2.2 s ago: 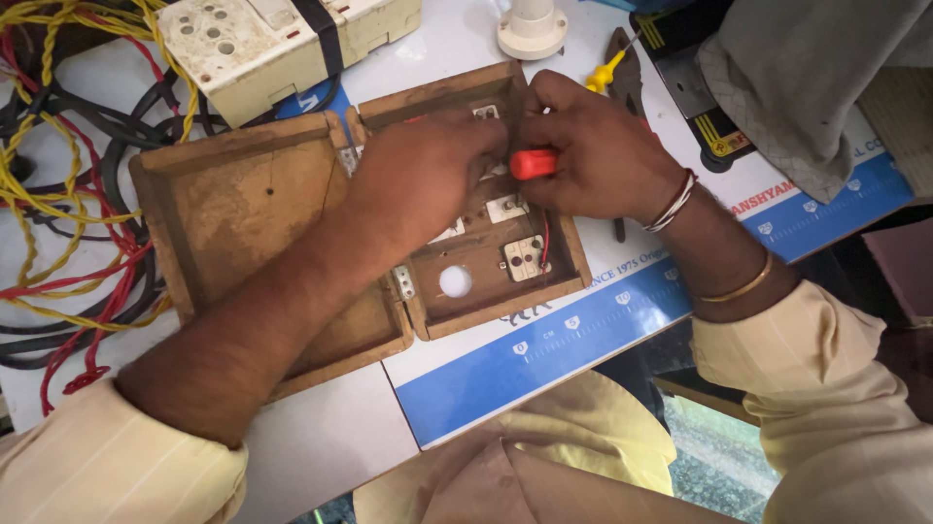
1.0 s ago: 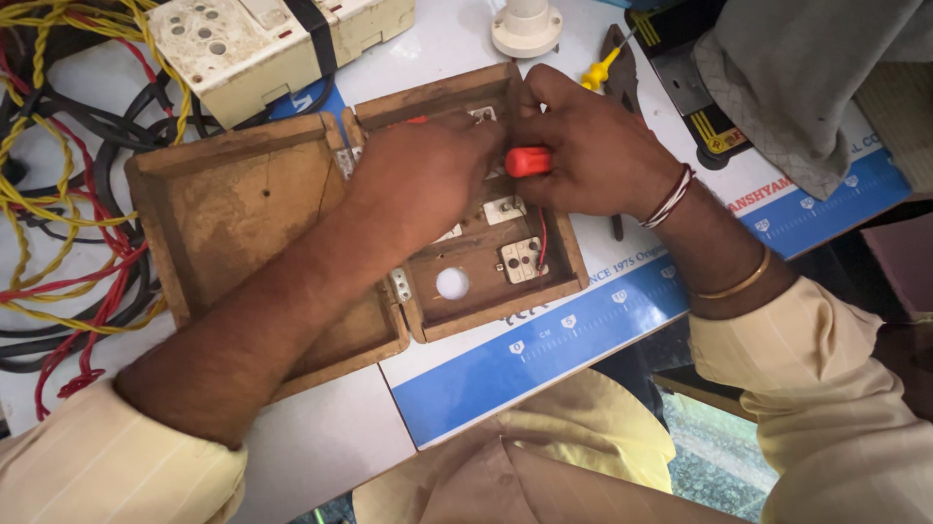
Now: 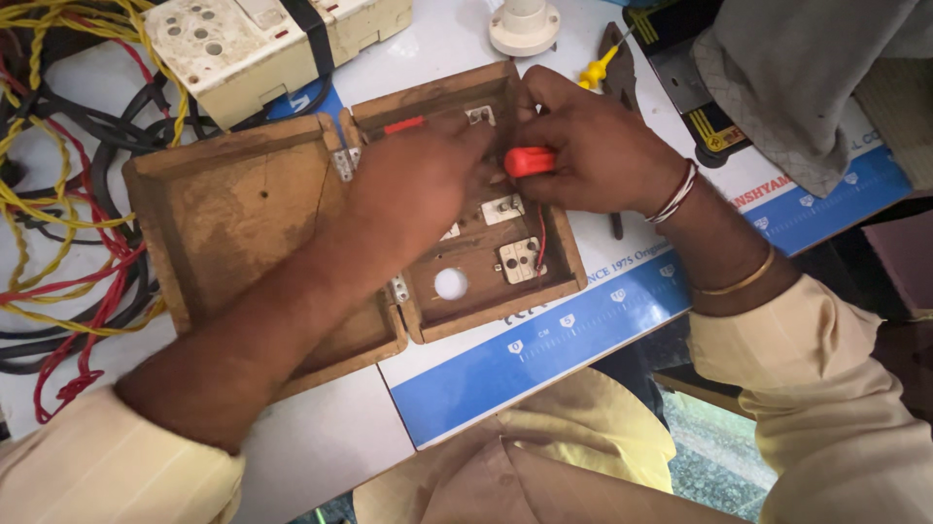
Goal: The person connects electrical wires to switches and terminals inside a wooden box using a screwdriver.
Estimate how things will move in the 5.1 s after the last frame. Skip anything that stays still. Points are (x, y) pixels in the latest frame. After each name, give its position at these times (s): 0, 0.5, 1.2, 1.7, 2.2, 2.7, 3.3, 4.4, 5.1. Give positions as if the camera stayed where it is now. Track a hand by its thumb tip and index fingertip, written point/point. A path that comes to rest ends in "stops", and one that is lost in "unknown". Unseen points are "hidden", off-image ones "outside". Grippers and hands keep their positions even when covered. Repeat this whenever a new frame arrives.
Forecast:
left hand: (489, 172)/(478, 146) (477, 166)/(488, 146) (478, 171)/(482, 146) (475, 178)/(479, 152) (474, 179)/(488, 149) (476, 188)/(488, 158) (480, 196)/(485, 175) (469, 174)/(481, 143) (470, 178)/(470, 169)
right hand: (522, 193)/(509, 155) (522, 190)/(530, 144) (523, 195)/(517, 154) (525, 197)/(518, 156) (525, 198)/(526, 155) (525, 194)/(522, 157) (524, 189)/(509, 158) stops

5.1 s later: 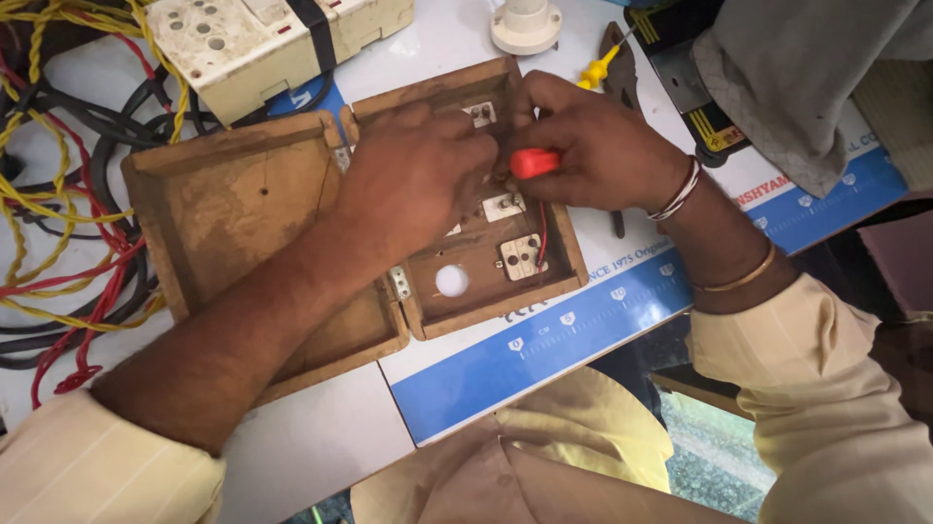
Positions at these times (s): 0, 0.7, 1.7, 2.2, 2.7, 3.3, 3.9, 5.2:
red-handled screwdriver: (535, 163) (541, 148) (537, 148) (529, 146) stops
short red wire: (544, 224) (544, 201) stops
left hand: (474, 176)/(474, 167) (479, 153)/(495, 135) (475, 152)/(484, 137) (419, 162)/(433, 120) (480, 156)/(485, 148) (482, 158)/(483, 130) (481, 168)/(478, 146) (476, 170)/(479, 142)
right hand: (524, 192)/(513, 157) (523, 169)/(509, 154) (522, 176)/(512, 151) (519, 172)/(504, 138) (518, 173)/(509, 146) (519, 177)/(512, 154) (522, 175)/(514, 150) (513, 175)/(508, 141)

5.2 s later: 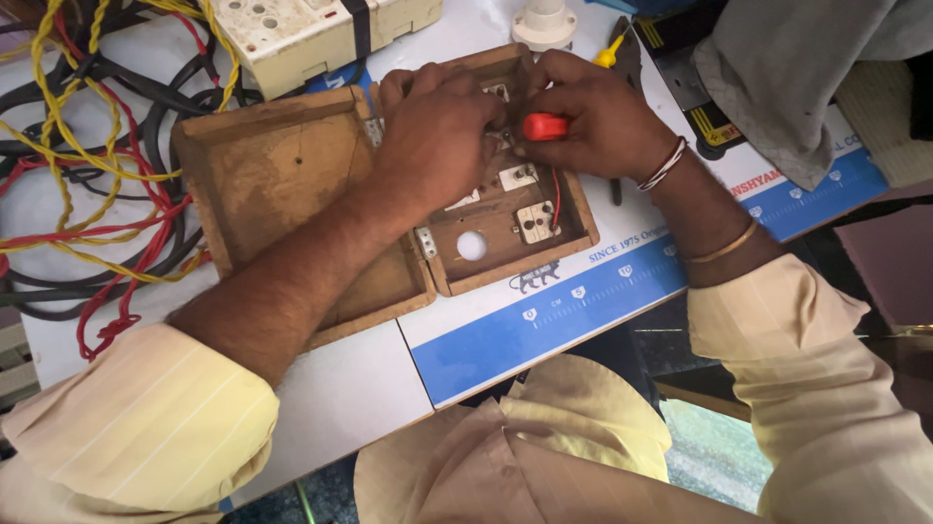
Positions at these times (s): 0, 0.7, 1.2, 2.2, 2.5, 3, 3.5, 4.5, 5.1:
red-handled screwdriver: (545, 127) (545, 125) (543, 128) (543, 112) (552, 101) (550, 123) (553, 138) (553, 134) (551, 128)
left hand: (492, 151)/(496, 124) (495, 142)/(507, 122) (497, 140)/(501, 113) (484, 141)/(493, 119) (488, 153)/(494, 124) (487, 144)/(504, 119) (484, 143)/(498, 121) (503, 154)/(493, 158) (502, 153)/(504, 140)
right hand: (527, 156)/(524, 123) (526, 154)/(530, 124) (520, 157)/(527, 125) (520, 142)/(522, 111) (535, 126)/(536, 100) (530, 154)/(532, 121) (538, 160)/(532, 138) (527, 158)/(524, 143) (528, 152)/(515, 126)

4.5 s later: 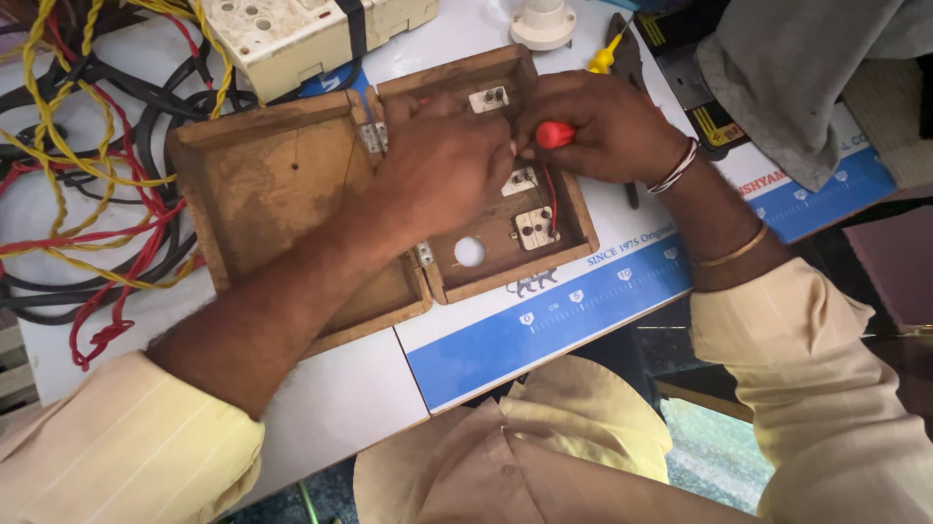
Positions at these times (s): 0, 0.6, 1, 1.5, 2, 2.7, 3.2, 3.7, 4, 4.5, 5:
red-handled screwdriver: (555, 134) (554, 128) (547, 143) (563, 134) (554, 160) (554, 165) (564, 148) (561, 160) (562, 151) (559, 159) (564, 148)
left hand: (504, 155)/(494, 159) (503, 154)/(505, 141) (497, 129)/(485, 125) (514, 132)/(508, 124) (494, 88)/(483, 105) (494, 126)/(486, 137) (500, 149)/(499, 116) (472, 94)/(463, 113) (493, 156)/(497, 115) (462, 103)/(451, 116) (484, 153)/(482, 128)
right hand: (529, 158)/(526, 144) (530, 153)/(517, 127) (537, 157)/(519, 136) (525, 151)/(530, 130) (516, 156)/(524, 138) (522, 167)/(519, 143) (526, 149)/(524, 134) stops

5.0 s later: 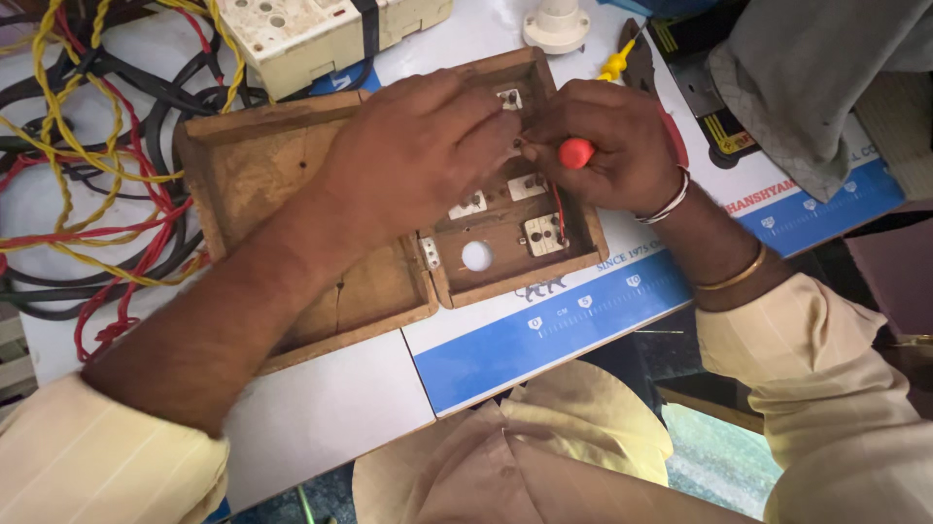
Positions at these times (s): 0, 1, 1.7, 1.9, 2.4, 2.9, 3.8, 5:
red-handled screwdriver: (576, 153) (571, 163) (914, 326) (756, 422) (745, 422) (735, 421) (552, 151) (569, 154)
short red wire: (558, 201) (557, 200) (548, 181) (548, 181) (548, 181) (548, 181) (548, 192) (567, 209)
left hand: (496, 156)/(495, 131) (504, 140)/(490, 139) (496, 153)/(483, 158) (495, 157)/(484, 158) (495, 151)/(480, 157) (490, 152)/(481, 157) (496, 129)/(485, 140) (487, 161)/(505, 125)
right hand: (537, 153)/(536, 138) (542, 161)/(530, 144) (732, 344)/(723, 330) (748, 443)/(744, 441) (739, 457)/(735, 453) (748, 416)/(744, 405) (530, 155)/(513, 130) (551, 161)/(542, 143)

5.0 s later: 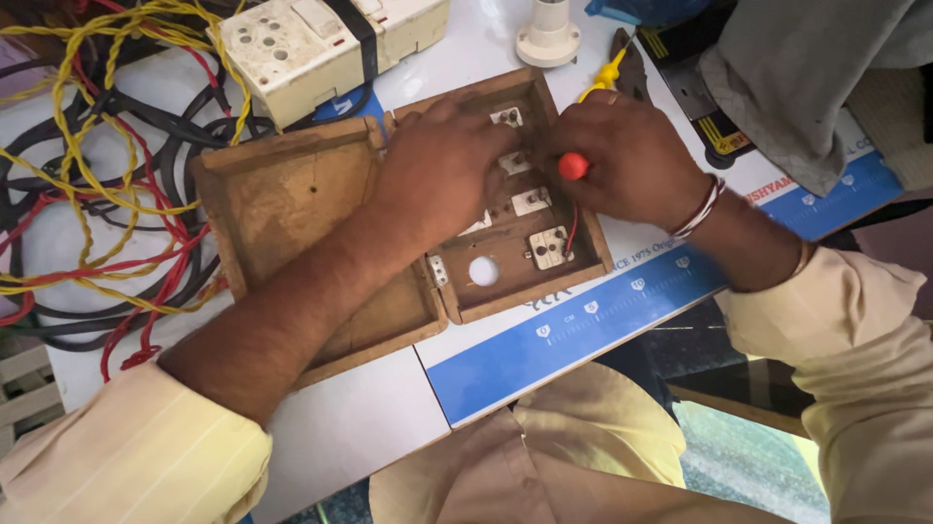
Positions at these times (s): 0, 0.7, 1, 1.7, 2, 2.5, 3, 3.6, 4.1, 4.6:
red-handled screwdriver: (573, 166) (587, 158) (600, 151) (582, 169) (576, 184) (565, 193) (573, 174) (607, 184) (602, 214) (577, 203)
short red wire: (574, 218) (573, 218) (571, 208) (573, 231) (568, 238) (568, 239) (563, 225) (553, 213) (557, 221) (564, 249)
left hand: (494, 176)/(510, 141) (498, 166)/(515, 145) (494, 185)/(511, 152) (497, 183)/(505, 146) (494, 181)/(496, 147) (491, 178)/(501, 146) (522, 195)/(517, 180) (496, 197)/(510, 188) (499, 211)/(512, 201) (508, 224)/(529, 208)
right hand: (556, 173)/(546, 157) (563, 169)/(547, 147) (563, 170)/(563, 148) (558, 181)/(571, 166) (555, 188)/(570, 177) (548, 201)/(552, 185) (537, 190)/(541, 170) (582, 194)/(563, 165) (567, 254)/(541, 199) (551, 215)/(553, 192)

